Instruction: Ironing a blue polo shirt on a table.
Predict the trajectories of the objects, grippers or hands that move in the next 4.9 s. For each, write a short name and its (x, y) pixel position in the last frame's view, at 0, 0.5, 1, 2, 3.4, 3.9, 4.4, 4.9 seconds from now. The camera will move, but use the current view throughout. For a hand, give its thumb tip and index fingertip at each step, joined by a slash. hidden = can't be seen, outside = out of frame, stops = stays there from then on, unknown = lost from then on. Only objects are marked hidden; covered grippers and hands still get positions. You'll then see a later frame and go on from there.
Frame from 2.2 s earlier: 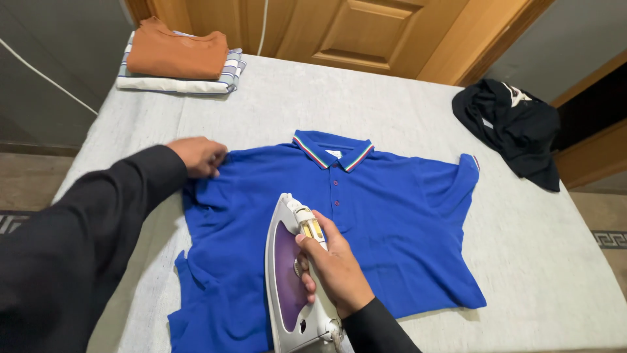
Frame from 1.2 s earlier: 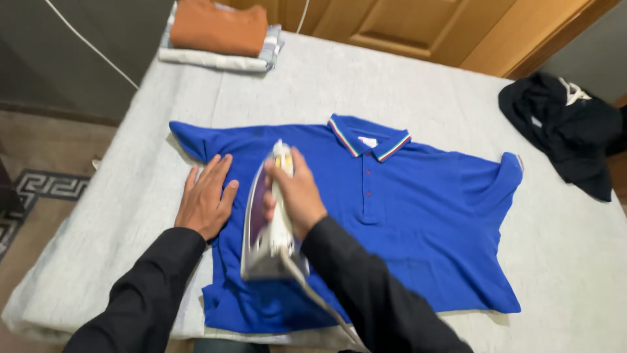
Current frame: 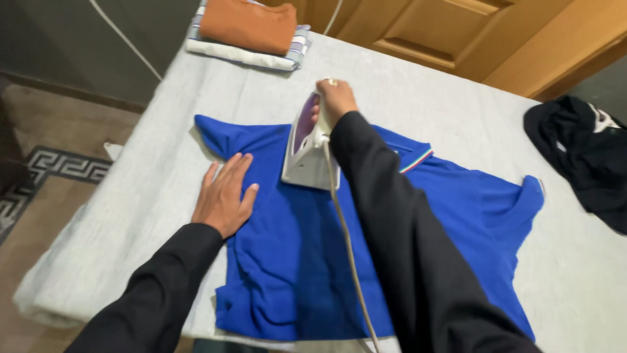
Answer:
white and purple steam iron: (311, 145) (324, 250) (331, 177) (348, 283) (503, 251) outside outside outside
blue polo shirt: (353, 240) (353, 240) (353, 240) (395, 242) (390, 253) (377, 254) stops
left hand: (252, 186)/(245, 156) (255, 189)/(248, 159) (254, 189)/(247, 158) (269, 189)/(266, 168) outside (416, 310)/(405, 263) (357, 289)/(347, 252) (360, 299)/(351, 275)
right hand: (316, 84)/(316, 90) (334, 203)/(348, 182) (332, 122)/(335, 119) (337, 225)/(336, 229) (500, 222)/(502, 215) outside/(511, 326) outside/(458, 326) outside/(485, 330)

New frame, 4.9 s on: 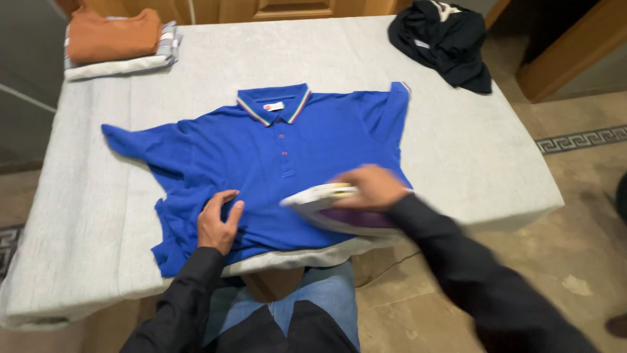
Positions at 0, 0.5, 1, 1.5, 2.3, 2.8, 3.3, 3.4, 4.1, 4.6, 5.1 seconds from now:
white and purple steam iron: (341, 209) (345, 199) (395, 181) (334, 177) (352, 161) (328, 148) (317, 133) (319, 144) (292, 99) (308, 120) (336, 149)
left hand: (241, 205)/(232, 192) (281, 156)/(276, 151) (320, 206)/(311, 180) (282, 187)/(271, 164) (279, 181)/(278, 172) (276, 177)/(274, 174) (275, 178)/(274, 175) (275, 178)/(273, 175) (273, 180)/(274, 170) stops
right hand: (337, 205)/(331, 188) (335, 192)/(342, 171) (391, 158)/(402, 156) (321, 170)/(332, 152) (337, 149)/(353, 132) (314, 141)/(323, 123) (303, 120)/(321, 109) (309, 126)/(325, 115) (285, 71)/(302, 71) (296, 94)/(314, 92) (323, 125)/(338, 120)

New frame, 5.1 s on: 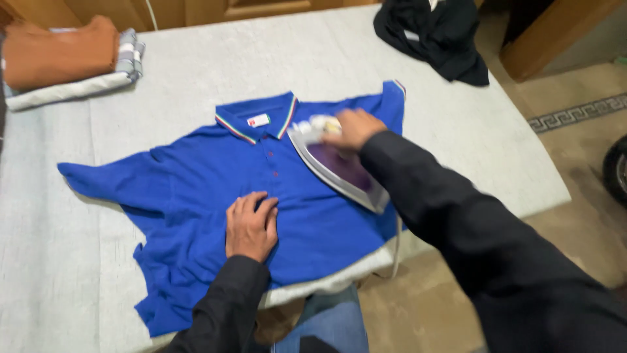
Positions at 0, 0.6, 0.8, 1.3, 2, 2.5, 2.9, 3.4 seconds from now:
white and purple steam iron: (338, 164) (327, 96) (339, 131) (354, 261) (359, 248) (378, 201) (355, 199) (264, 248)
left hand: (274, 212)/(273, 201) (273, 202)/(273, 190) (273, 206)/(271, 194) (254, 286)/(244, 260) (319, 259)/(300, 234) (344, 285)/(346, 271) (333, 296)/(342, 289) (270, 317)/(275, 309)
right hand: (321, 140)/(337, 130) (316, 71)/(333, 64) (322, 107)/(339, 103) (343, 267)/(352, 237) (344, 245)/(352, 210) (371, 194)/(382, 161) (345, 190)/(346, 165) (248, 239)/(252, 211)

